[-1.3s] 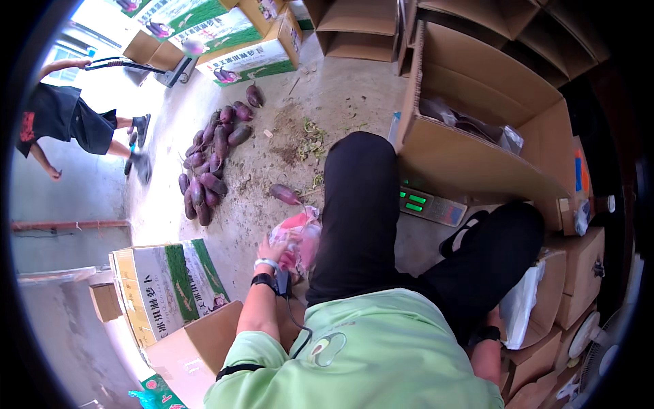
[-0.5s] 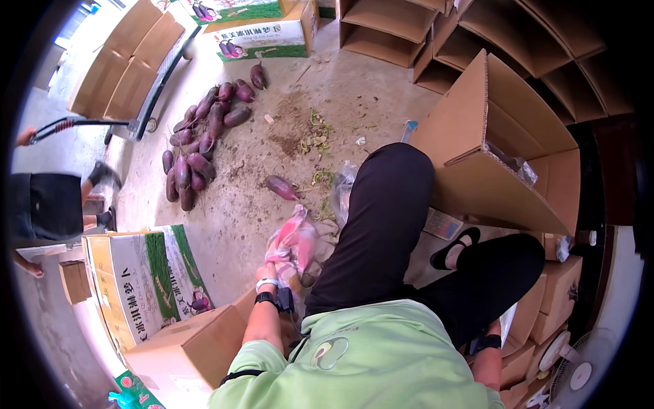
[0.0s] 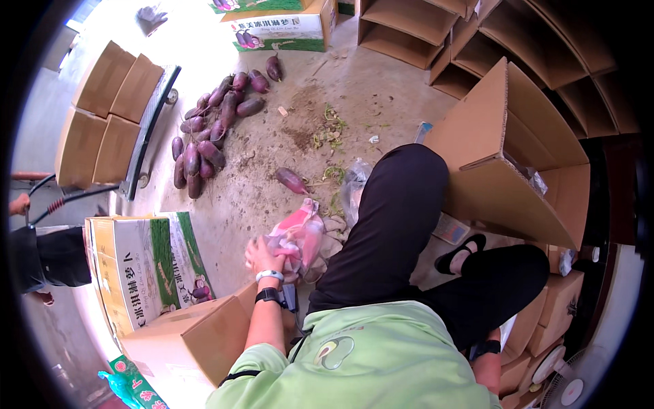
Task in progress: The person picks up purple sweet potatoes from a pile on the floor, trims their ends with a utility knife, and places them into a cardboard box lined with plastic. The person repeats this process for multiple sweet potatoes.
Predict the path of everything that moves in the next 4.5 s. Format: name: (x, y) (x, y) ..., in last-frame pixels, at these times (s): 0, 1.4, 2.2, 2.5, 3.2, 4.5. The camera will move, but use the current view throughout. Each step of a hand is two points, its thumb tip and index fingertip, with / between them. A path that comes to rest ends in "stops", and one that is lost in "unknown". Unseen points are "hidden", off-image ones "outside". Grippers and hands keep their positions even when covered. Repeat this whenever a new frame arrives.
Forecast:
pink and white cloth: (295, 238) (270, 246) (270, 246) (270, 246) (270, 246) hidden
left hand: (284, 256)/(265, 237) (314, 222)/(307, 224) (331, 249)/(324, 247) (289, 217)/(306, 216) (315, 245)/(316, 244) (406, 176)/(408, 167)
right hand: (495, 304)/(488, 302) (492, 304)/(488, 301) (491, 308)/(487, 304) (490, 306)/(487, 302) (477, 313)/(475, 308) (421, 342)/(419, 341)

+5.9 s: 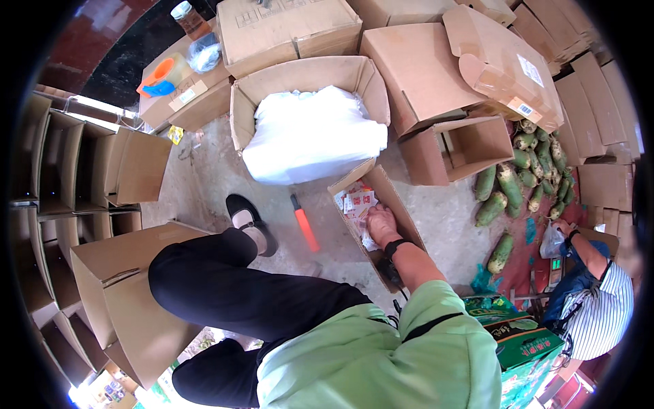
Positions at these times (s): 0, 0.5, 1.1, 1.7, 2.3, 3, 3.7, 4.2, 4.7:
white card with red print: (370, 217) (370, 222) (252, 293) (220, 319) (191, 353) (144, 321) (78, 294) (81, 303) (105, 295)
clear plastic bag of sweet potatoes: (135, 367) (135, 367) (135, 367) (135, 367) (135, 367) (137, 308) (152, 289) (177, 280) (146, 294)
left hand: (176, 369)/(173, 364) (174, 383)/(171, 377) (180, 372)/(169, 358) (209, 332)/(206, 339) (185, 351)/(181, 348) (137, 347)/(134, 325) (144, 316)/(146, 314) (163, 276)/(167, 277) (153, 315)/(159, 313)
right hand: (370, 222)/(370, 220) (371, 218)/(377, 220) (246, 287)/(247, 283) (237, 311)/(246, 308) (288, 254)/(284, 239) (143, 320)/(140, 314) (75, 290)/(72, 286) (76, 296)/(76, 292) (102, 284)/(104, 280)

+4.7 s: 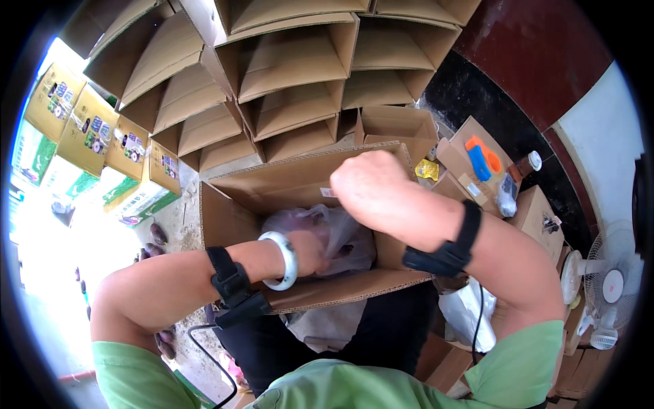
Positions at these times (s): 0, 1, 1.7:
clear plastic bag of sweet potatoes: (329, 237) (321, 243) (317, 250)
left hand: (327, 267)/(316, 262) (299, 214)/(305, 205) (313, 221)/(299, 200)
right hand: (356, 193)/(356, 192) (309, 190)/(307, 207) (303, 191)/(293, 208)

